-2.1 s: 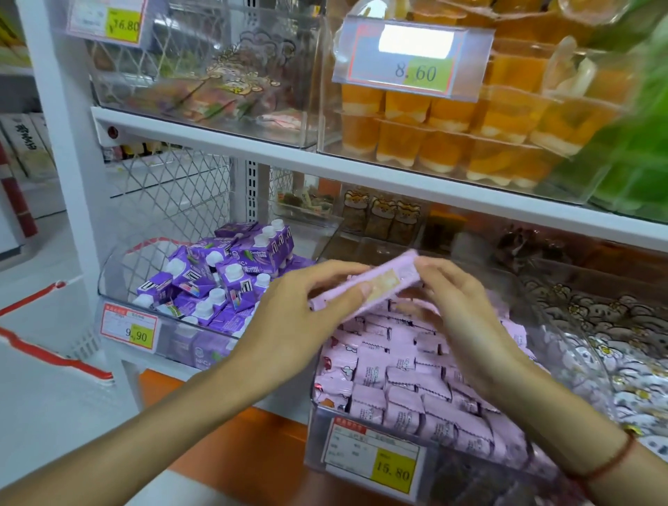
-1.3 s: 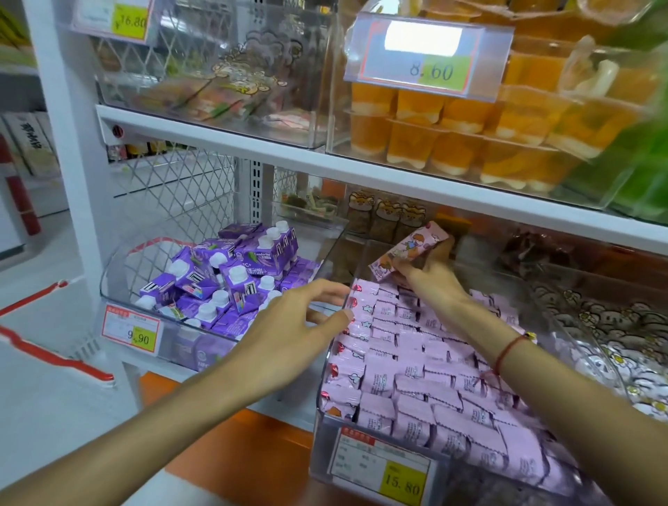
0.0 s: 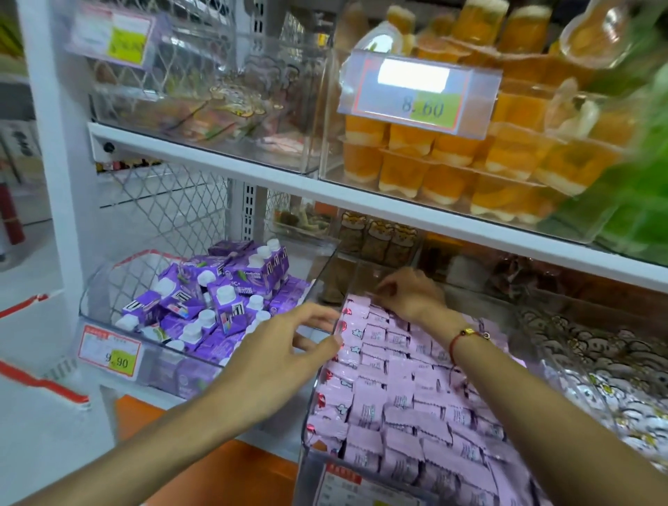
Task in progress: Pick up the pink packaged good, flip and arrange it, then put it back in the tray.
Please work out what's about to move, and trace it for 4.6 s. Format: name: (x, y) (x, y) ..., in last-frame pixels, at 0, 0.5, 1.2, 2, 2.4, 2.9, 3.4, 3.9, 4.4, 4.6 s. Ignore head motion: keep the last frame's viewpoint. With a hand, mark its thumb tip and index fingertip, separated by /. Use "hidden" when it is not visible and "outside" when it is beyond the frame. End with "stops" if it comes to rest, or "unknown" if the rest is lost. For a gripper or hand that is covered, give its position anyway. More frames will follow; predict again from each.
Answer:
pink wafer packet: hidden (394, 260) (339, 325) (388, 279) (387, 280) (379, 296) hidden hidden hidden hidden
pink wafer packet: hidden hidden hidden hidden hidden hidden (377, 297) (399, 280) (383, 286) (388, 288)
left hand: (344, 340)/(348, 324) (346, 325)/(344, 315) (354, 307)/(351, 306) (345, 335)/(346, 323) (345, 337)/(346, 322) (345, 337)/(346, 323) (346, 337)/(349, 323) (377, 300)/(376, 262) (396, 272)/(394, 291) (387, 239)/(379, 282)
right hand: (367, 292)/(371, 296) (427, 235)/(424, 242) (351, 360)/(348, 288) (378, 291)/(384, 280) (382, 279)/(387, 258) (388, 282)/(376, 279) (375, 303)/(377, 305) (426, 254)/(421, 254) (401, 294)/(406, 248) (386, 307)/(383, 274)

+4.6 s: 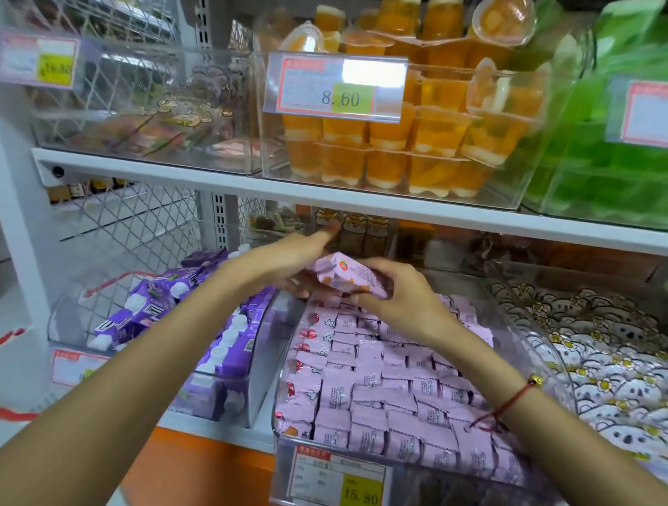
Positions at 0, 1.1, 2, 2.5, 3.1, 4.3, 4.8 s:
left hand: (343, 229)/(341, 270) (353, 267)/(349, 253) (352, 268)/(345, 254) (351, 292)/(358, 294) (354, 300)/(355, 295) (306, 241)/(311, 242) (338, 274)/(343, 267)
right hand: (351, 294)/(346, 262) (365, 330)/(366, 305) (341, 324)/(342, 293) (371, 336)/(365, 309) (362, 325)/(356, 307) (358, 288)/(359, 271) (394, 252)/(364, 267)

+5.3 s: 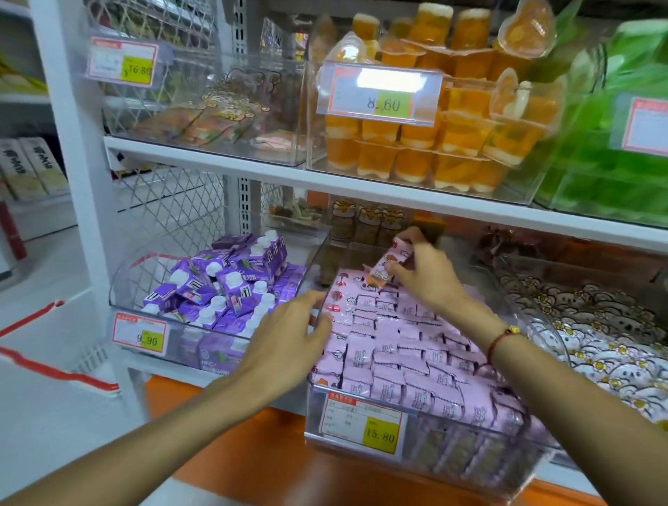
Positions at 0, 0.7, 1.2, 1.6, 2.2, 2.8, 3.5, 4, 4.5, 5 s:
pink wafer packet: (388, 263) (369, 287) hidden hidden hidden hidden hidden hidden hidden hidden
pink wafer packet: hidden hidden hidden (367, 289) (372, 256) (376, 259) (382, 274) (362, 276) (381, 273) (366, 271)
left hand: (329, 309)/(338, 296) (349, 278)/(352, 253) (375, 297)/(372, 287) (375, 264)/(370, 268) (334, 221)/(340, 225) (364, 262)/(359, 263) (326, 314)/(329, 303) (327, 316)/(334, 302) (386, 272)/(384, 232) (365, 267)/(366, 237)
right hand: (388, 261)/(394, 244) (392, 295)/(380, 276) (387, 316)/(381, 295) (388, 317)/(381, 297) (388, 274)/(404, 234) (434, 237)/(387, 262) (392, 259)/(398, 242) (357, 267)/(362, 247) (389, 268)/(395, 253) (378, 312)/(362, 301)

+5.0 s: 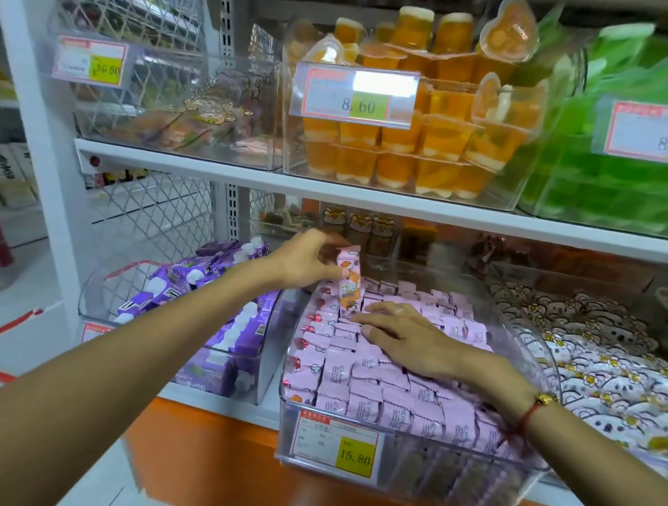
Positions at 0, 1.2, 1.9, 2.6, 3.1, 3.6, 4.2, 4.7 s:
pink wafer packet: hidden (348, 314) (342, 270) (352, 283) (382, 290) (348, 326) hidden hidden
pink wafer packet: hidden hidden hidden hidden hidden hidden (346, 330) (349, 310)
left hand: (349, 275)/(351, 244) (355, 295)/(353, 296) (298, 242)/(315, 246) (335, 270)/(321, 249) (309, 329)/(306, 298) (303, 332)/(304, 288) (307, 333)/(307, 309) (308, 334)/(308, 310)
right hand: (361, 323)/(346, 310) (363, 349)/(349, 325) (377, 300)/(396, 285) (387, 273)/(363, 276) (391, 283)/(414, 270) (347, 310)/(348, 319) (338, 330)/(342, 323) (358, 278)/(354, 290)

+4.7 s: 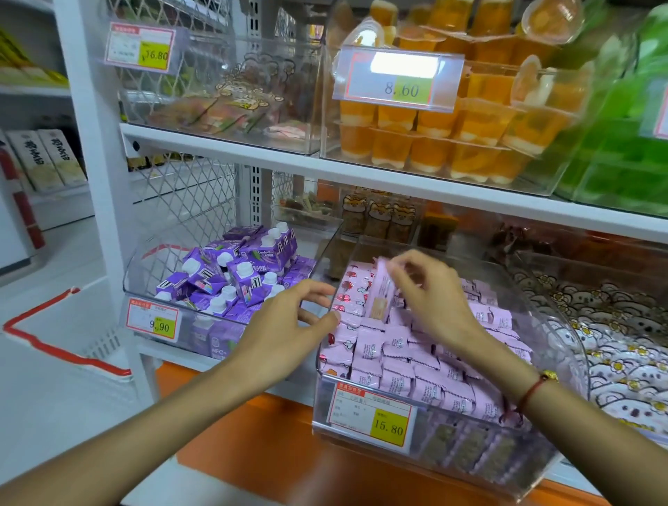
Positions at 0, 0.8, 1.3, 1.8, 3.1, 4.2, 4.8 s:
pink wafer packet: (379, 292) (377, 275) (363, 278) (393, 274) hidden hidden hidden
pink wafer packet: hidden hidden hidden hidden (370, 324) (397, 299) (423, 276)
left hand: (341, 313)/(341, 291) (354, 265)/(370, 281) (368, 287)/(364, 251) (339, 317)/(340, 282) (378, 306)/(378, 307) (384, 304)/(384, 263) (383, 300)/(386, 277)
right hand: (389, 262)/(384, 273) (405, 260)/(391, 254) (379, 295)/(388, 231) (380, 277)/(413, 242) (394, 362)/(364, 331) (416, 286)/(403, 290) (442, 266)/(451, 255)

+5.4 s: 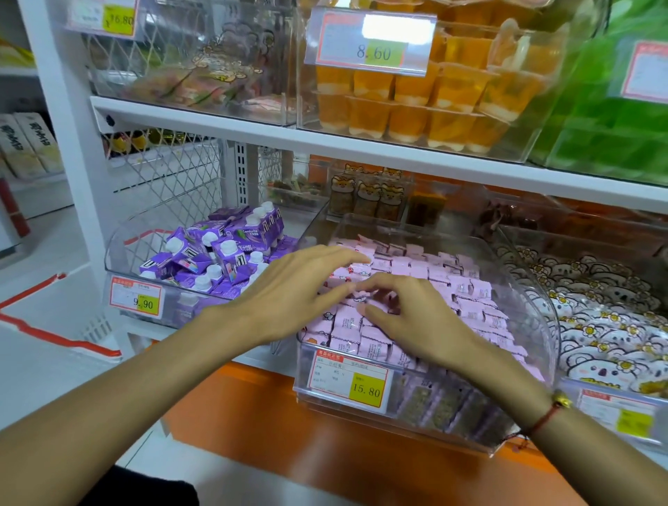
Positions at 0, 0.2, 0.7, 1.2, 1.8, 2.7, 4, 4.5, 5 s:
pink wafer packet: (348, 318) (348, 318) (348, 318) (352, 318) (346, 279) (371, 260) (349, 319) hidden hidden
pink wafer packet: (343, 340) (343, 340) (343, 340) (343, 340) (343, 340) (343, 340) (343, 340) (349, 338) (342, 317)
left hand: (357, 284)/(371, 257) (352, 287)/(356, 289) (361, 300)/(368, 294) (367, 310)/(363, 304) (350, 232)/(348, 232) (351, 235)/(353, 231) (339, 296)/(364, 295) (363, 324)/(367, 316) (352, 286)/(347, 292)
right hand: (355, 301)/(348, 285) (365, 299)/(363, 282) (384, 320)/(367, 307) (383, 321)/(370, 311) (381, 319)/(368, 312) (422, 237)/(392, 272) (367, 316)/(360, 304) (377, 339)/(366, 324) (374, 339)/(365, 328)

